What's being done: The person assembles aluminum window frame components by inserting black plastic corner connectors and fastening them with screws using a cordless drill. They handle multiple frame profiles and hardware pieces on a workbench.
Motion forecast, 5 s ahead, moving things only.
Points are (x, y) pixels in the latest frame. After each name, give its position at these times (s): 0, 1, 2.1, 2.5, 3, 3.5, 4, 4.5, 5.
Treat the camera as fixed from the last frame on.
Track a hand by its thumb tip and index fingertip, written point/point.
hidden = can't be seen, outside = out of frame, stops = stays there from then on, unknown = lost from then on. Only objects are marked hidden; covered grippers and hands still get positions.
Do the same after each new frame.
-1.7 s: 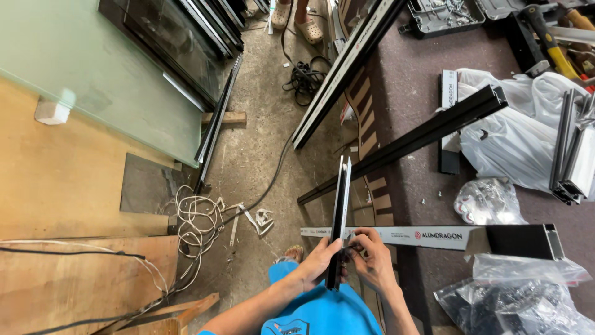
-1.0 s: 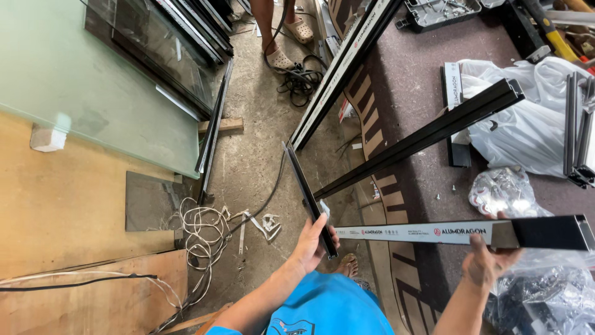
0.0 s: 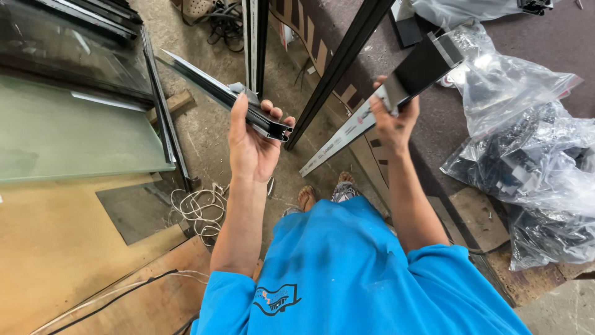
short black aluminum profile with white film: (226, 96) (314, 70) (306, 72) (309, 77) (309, 104) (309, 107) (320, 101) (315, 111) (311, 107)
long black aluminum profile with white ALUMDRAGON film: (372, 112) (419, 94) stops
left hand: (239, 101)/(250, 98) (328, 123)/(304, 104) (321, 135)/(315, 135) (272, 89)/(260, 76) (256, 46)/(249, 37) (266, 62)/(265, 70) (294, 60)/(276, 47) (300, 104)/(294, 103) (330, 145)/(322, 122)
right hand: (374, 98)/(388, 81) (332, 107)/(316, 79) (322, 109)/(308, 92) (362, 137)/(325, 124) (349, 168)/(323, 140) (347, 166)/(322, 142) (356, 164)/(334, 133) (344, 176)/(334, 134) (360, 135)/(361, 104)

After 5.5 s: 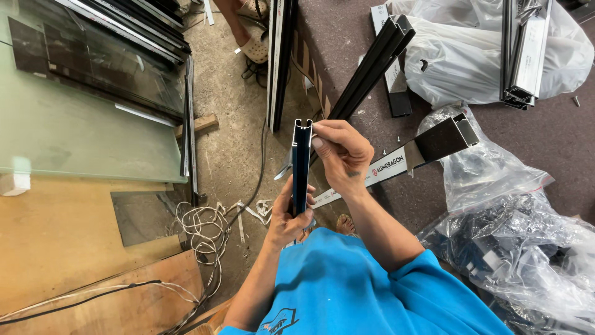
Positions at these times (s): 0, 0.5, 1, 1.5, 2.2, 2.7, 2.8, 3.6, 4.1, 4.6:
short black aluminum profile with white film: (300, 172) (295, 179) (252, 180) (240, 189) (252, 199) (256, 196) (256, 197) (256, 198) (264, 195) (266, 191)
clear zip bag of rollers: (479, 166) (479, 166) (479, 166) (479, 166) (464, 151) (473, 142) (471, 148) (470, 162) (465, 162) (471, 175)
left hand: (312, 211)/(296, 175) (297, 216)/(296, 183) (240, 183)/(264, 172) (229, 181)/(248, 177) (241, 188)/(259, 187) (247, 187)/(262, 189) (247, 188)/(262, 189) (250, 188)/(263, 189) (260, 184)/(271, 185) (263, 182)/(274, 184)
right hand: (315, 141)/(315, 128) (308, 149)/(315, 147) (346, 247)/(339, 235) (543, 203)/(545, 200) (450, 157)/(453, 138) (428, 147)/(456, 112) (429, 148)/(454, 120) (437, 155)/(453, 141) (432, 148)/(461, 126) (473, 185)/(497, 177)

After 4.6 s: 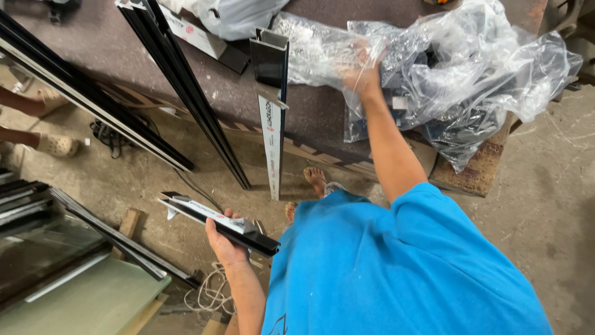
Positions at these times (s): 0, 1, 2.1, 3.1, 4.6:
short black aluminum profile with white film: (219, 223) (211, 201) (189, 247) (191, 245) (149, 213)
long black aluminum profile with white ALUMDRAGON film: (271, 119) (271, 119) (271, 119) (271, 119) (264, 137)
white roller wheel in metal bracket: hidden (296, 186) (266, 229) (259, 231) (197, 202)
left hand: (208, 220)/(219, 212) (203, 199)/(217, 185) (182, 250)/(184, 239) (197, 238)/(189, 233) (154, 207)/(164, 197)
right hand: (341, 63)/(348, 42) (303, 193)/(293, 173) (272, 238)/(259, 222) (266, 234)/(254, 223) (253, 115)/(250, 94)

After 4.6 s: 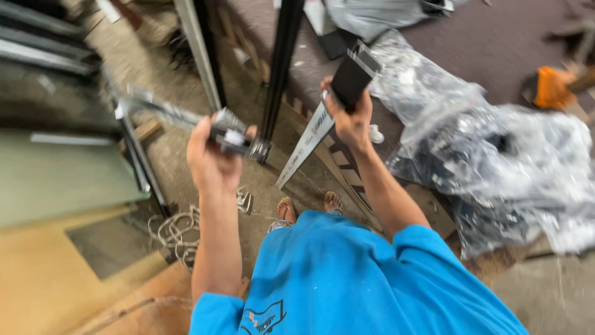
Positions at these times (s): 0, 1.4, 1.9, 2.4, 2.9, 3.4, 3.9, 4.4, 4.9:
short black aluminum profile with white film: (195, 123) (166, 98) (145, 99) (128, 95) (142, 115) (159, 111) (161, 55) (183, 48) (183, 46)
long black aluminum profile with white ALUMDRAGON film: (321, 123) (281, 160) (255, 169) (234, 157) (237, 159) (242, 156) (251, 139) (264, 144) (265, 147)
white roller wheel in metal bracket: (236, 140) (243, 128) (210, 134) (155, 125) (153, 120) (151, 115) (206, 96) (233, 83) (237, 85)
black plastic corner connector: hidden hidden hidden hidden hidden (546, 153) (450, 109) (249, 101) (240, 119)
left hand: (202, 121)/(214, 118) (202, 109)/(191, 97) (186, 119)/(204, 122) (123, 122)/(152, 100) (120, 120)/(145, 99) (144, 131)/(171, 106) (187, 91)/(204, 89) (208, 71)/(217, 62) (212, 72)/(219, 63)
right hand: (324, 99)/(334, 81) (264, 165)/(267, 161) (244, 167)/(249, 146) (253, 184)/(261, 136) (516, 153)/(516, 144) (533, 151)/(546, 140) (463, 117)/(470, 90) (260, 124)/(250, 101) (258, 134)/(243, 124)

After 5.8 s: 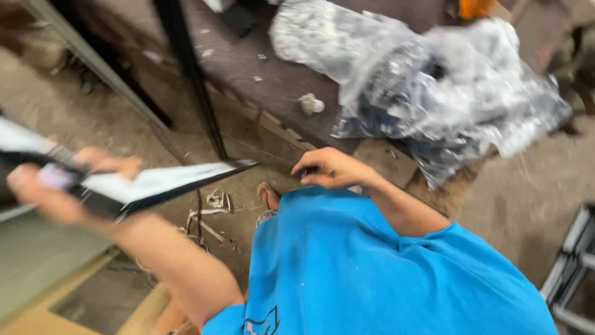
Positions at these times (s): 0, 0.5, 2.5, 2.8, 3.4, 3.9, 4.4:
short black aluminum profile with white film: (28, 156) (19, 202) hidden (47, 216) (39, 132) (76, 117) (99, 111)
long black aluminum profile with white ALUMDRAGON film: (177, 182) (159, 194) (204, 169) (172, 194) (189, 173) (198, 174) (221, 174)
white roller wheel in metal bracket: (56, 177) (7, 218) hidden hidden (106, 165) (131, 136) (160, 123)
black plastic corner connector: (100, 203) (49, 240) hidden hidden (153, 195) (176, 160) (204, 144)
bunch of small silver screws: hidden hidden outside outside (287, 83) (285, 76) (285, 76)
long silver screw: hidden hidden hidden hidden hidden (297, 117) (244, 162)
left hand: (23, 188)/(53, 157) outside/(33, 192) (36, 160)/(46, 137) (23, 243)/(39, 194) (60, 164)/(86, 126) (90, 133)/(108, 109) (123, 121)/(129, 102)
right hand: (303, 182)/(294, 172) (320, 147)/(314, 140) outside outside (291, 81)/(287, 75) (304, 118)/(297, 108) (256, 163)/(249, 157)

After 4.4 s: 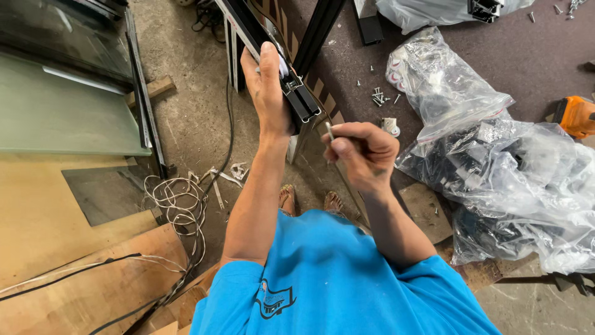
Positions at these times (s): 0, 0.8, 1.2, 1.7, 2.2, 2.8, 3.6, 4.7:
short black aluminum profile with white film: (251, 33) (257, 24) (217, 50) (207, 37) (238, 18) (249, 38) (252, 41) (261, 45)
long black aluminum profile with white ALUMDRAGON film: (299, 135) (311, 130) (281, 125) (280, 122) (304, 136) (296, 143) (298, 145) (310, 140)
white roller wheel in metal bracket: (283, 68) (288, 65) (223, 69) (217, 73) (274, 60) (275, 65) (278, 69) (293, 85)
black plastic corner connector: (302, 103) (308, 101) (235, 107) (233, 109) (293, 97) (295, 101) (297, 106) (312, 124)
long silver screw: (330, 133) (316, 123) (313, 122) (309, 120) (304, 118) (304, 123) (309, 129) (317, 146)
orange cordless drill: (580, 116) (580, 116) (580, 116) outside (523, 158) (382, 225) (380, 224) (370, 238)
left hand: (265, 48)/(270, 40) (274, 48)/(273, 36) (209, 60)/(232, 53) (207, 61)/(228, 69) (256, 42)/(262, 37) (256, 52)/(266, 41) (260, 58)/(268, 45) (277, 69)/(282, 56)
right hand: (339, 140)/(337, 131) (320, 124)/(336, 122) (504, 179)/(508, 177) outside unknown

